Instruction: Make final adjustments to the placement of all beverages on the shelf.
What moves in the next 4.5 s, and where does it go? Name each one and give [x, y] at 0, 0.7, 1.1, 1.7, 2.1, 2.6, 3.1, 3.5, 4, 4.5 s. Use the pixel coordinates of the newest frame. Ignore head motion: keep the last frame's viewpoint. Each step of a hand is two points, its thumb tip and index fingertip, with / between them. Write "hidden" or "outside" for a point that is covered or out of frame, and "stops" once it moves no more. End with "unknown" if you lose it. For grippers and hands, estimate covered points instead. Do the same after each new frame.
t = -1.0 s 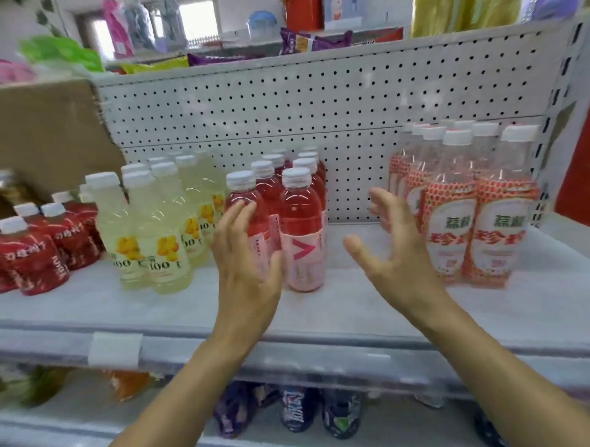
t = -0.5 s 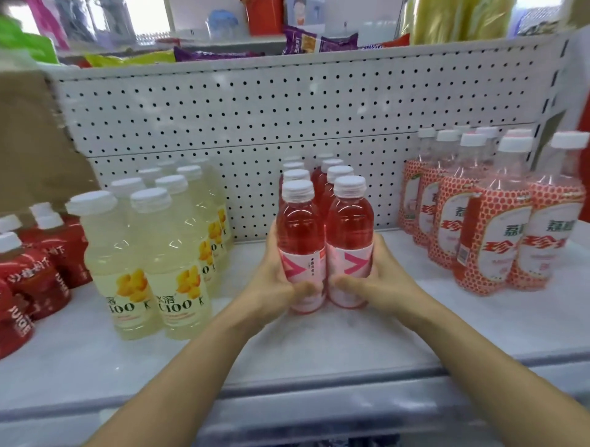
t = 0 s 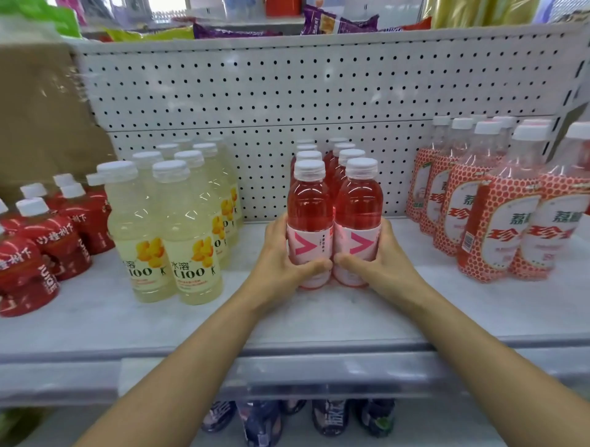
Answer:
red drink bottle with pink label: [310, 224] [323, 222] stops
pale yellow C100 bottle: [138, 232] [138, 232] [142, 232] [144, 230] [162, 224] [159, 225] [159, 224] [162, 224] [140, 227] [140, 227]
pale yellow C100 bottle: [187, 233] [187, 233] [194, 233] [188, 232] [203, 223] [199, 223] [198, 222] [196, 223] [166, 224] [166, 224]
left hand: [334, 265]/[305, 212] [187, 276]/[167, 234] [160, 274]/[144, 221] [158, 271]/[145, 225] [172, 267]/[166, 223] [172, 267]/[161, 230] [179, 268]/[158, 231] [174, 272]/[160, 232] [33, 313]/[47, 249] outside
right hand: [335, 259]/[358, 216] [273, 228]/[291, 182] [174, 270]/[195, 226] [149, 274]/[203, 234] [183, 264]/[206, 221] [174, 265]/[205, 220] [178, 264]/[207, 230] [184, 259]/[212, 233] [100, 258]/[131, 219] outside/[33, 231]

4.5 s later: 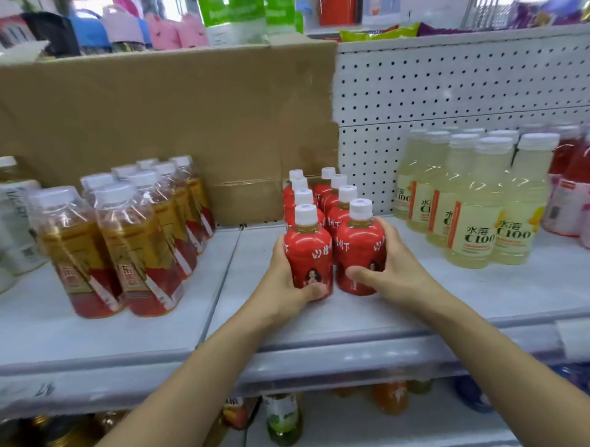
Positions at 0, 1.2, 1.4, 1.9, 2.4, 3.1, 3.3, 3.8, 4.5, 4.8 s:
gold and red energy drink bottle: [78, 254] [78, 254] [78, 254] [105, 245] [90, 248] [76, 248] stops
gold and red energy drink bottle: [138, 251] [138, 251] [141, 250] [148, 241] [134, 243] [124, 244] stops
left hand: [326, 290]/[299, 230] [126, 284]/[88, 240] [80, 292]/[29, 238] [103, 284]/[106, 237] [86, 278]/[86, 240] outside outside outside outside outside
right hand: [346, 272]/[364, 216] [169, 274]/[201, 207] [116, 294]/[162, 232] [137, 284]/[146, 239] [126, 271]/[143, 222] outside outside outside outside outside

